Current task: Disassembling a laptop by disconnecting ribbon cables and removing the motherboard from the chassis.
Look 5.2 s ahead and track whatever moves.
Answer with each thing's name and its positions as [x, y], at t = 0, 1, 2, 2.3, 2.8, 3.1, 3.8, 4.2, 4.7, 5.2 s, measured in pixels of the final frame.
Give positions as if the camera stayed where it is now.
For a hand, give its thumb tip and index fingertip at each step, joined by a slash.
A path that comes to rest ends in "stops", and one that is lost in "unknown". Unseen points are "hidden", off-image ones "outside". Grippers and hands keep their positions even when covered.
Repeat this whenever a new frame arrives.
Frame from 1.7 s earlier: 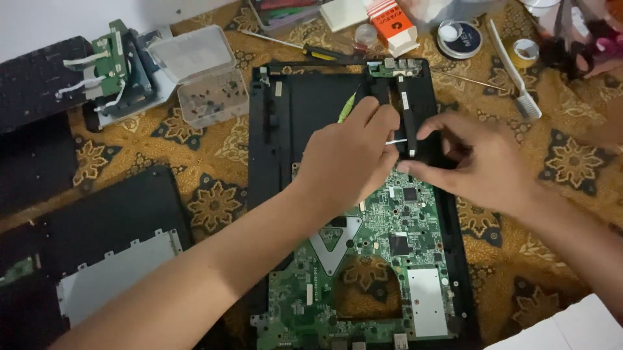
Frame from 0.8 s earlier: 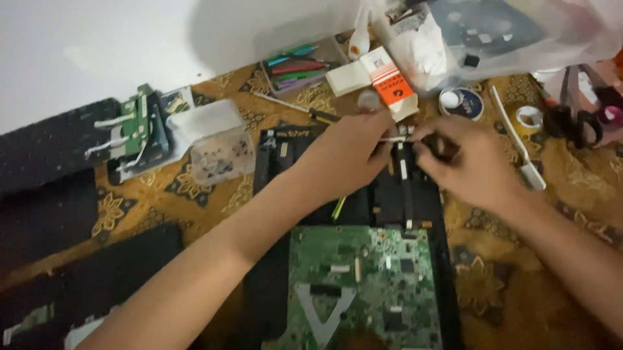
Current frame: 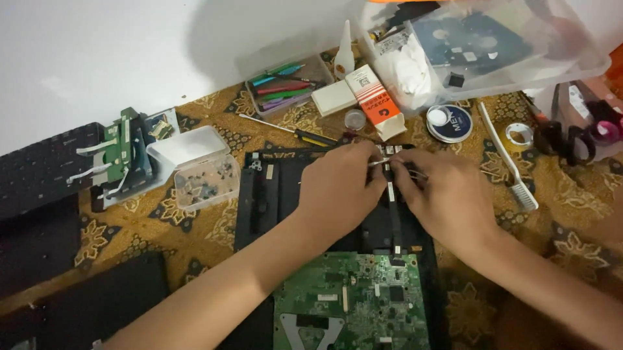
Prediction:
black ribbon cable: [394, 210] [394, 210] [394, 210] [394, 210] [394, 210] [394, 210] [394, 210] [394, 210] [395, 216] [437, 190]
metal tweezers: [416, 174] [418, 169] [444, 147] [435, 140] [429, 144] [431, 141] [438, 146] [417, 179] [392, 189] [425, 149]
thin white stick tool: [378, 162] [381, 160] [355, 162] [352, 158] [354, 155] [354, 155] [350, 152] [352, 164] stops
left hand: [377, 172]/[373, 163] [373, 161]/[376, 162] [374, 185]/[378, 172] [374, 181]/[378, 171] [379, 173]/[375, 175] [378, 172]/[377, 174] [370, 174]/[375, 162] [375, 199]/[366, 174] [370, 206]/[365, 170] [372, 196]/[374, 176]
right hand: [399, 166]/[399, 156] [404, 161]/[397, 156] [408, 182]/[394, 163] [405, 169]/[397, 162] [398, 167]/[395, 163] [398, 165]/[392, 162] [408, 176]/[397, 160] [409, 188]/[381, 172] [398, 193]/[384, 194] [413, 154]/[395, 161]

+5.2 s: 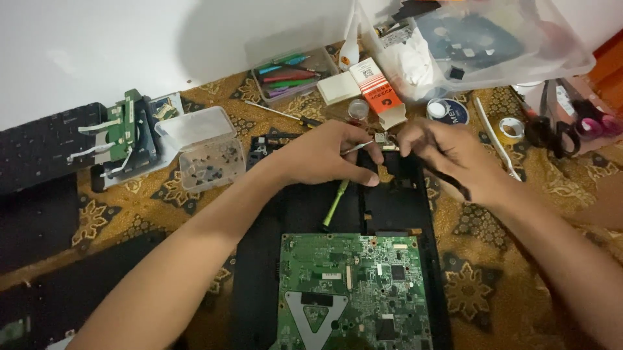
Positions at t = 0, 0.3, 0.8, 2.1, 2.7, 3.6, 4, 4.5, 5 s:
black ribbon cable: [440, 173] [411, 180] [426, 137] [80, 154] hidden hidden hidden hidden hidden
lime green pry tool: [336, 202] [336, 202] [336, 202] [336, 202] [336, 202] [333, 187] [314, 149] [294, 107] [289, 102]
metal tweezers: [428, 136] [447, 130] [485, 116] [435, 143] [445, 149] [462, 159] [468, 167] [472, 167] [467, 165]
thin white stick tool: [357, 147] [372, 157] [388, 150] [55, 142] hidden hidden hidden hidden hidden
left hand: [379, 178]/[379, 161] [402, 177]/[392, 180] [414, 168]/[392, 184] [95, 137]/[42, 171] [216, 161]/[241, 147] [325, 203]/[313, 200] [245, 135]/[260, 126] [249, 118]/[265, 123] [253, 120]/[266, 125]
right hand: [417, 140]/[399, 148] [412, 146]/[403, 145] [445, 118]/[455, 117] [406, 148]/[415, 158] [447, 168]/[477, 177] [470, 174]/[458, 161] [481, 177]/[485, 184] [484, 178]/[476, 180] [474, 184]/[487, 191]

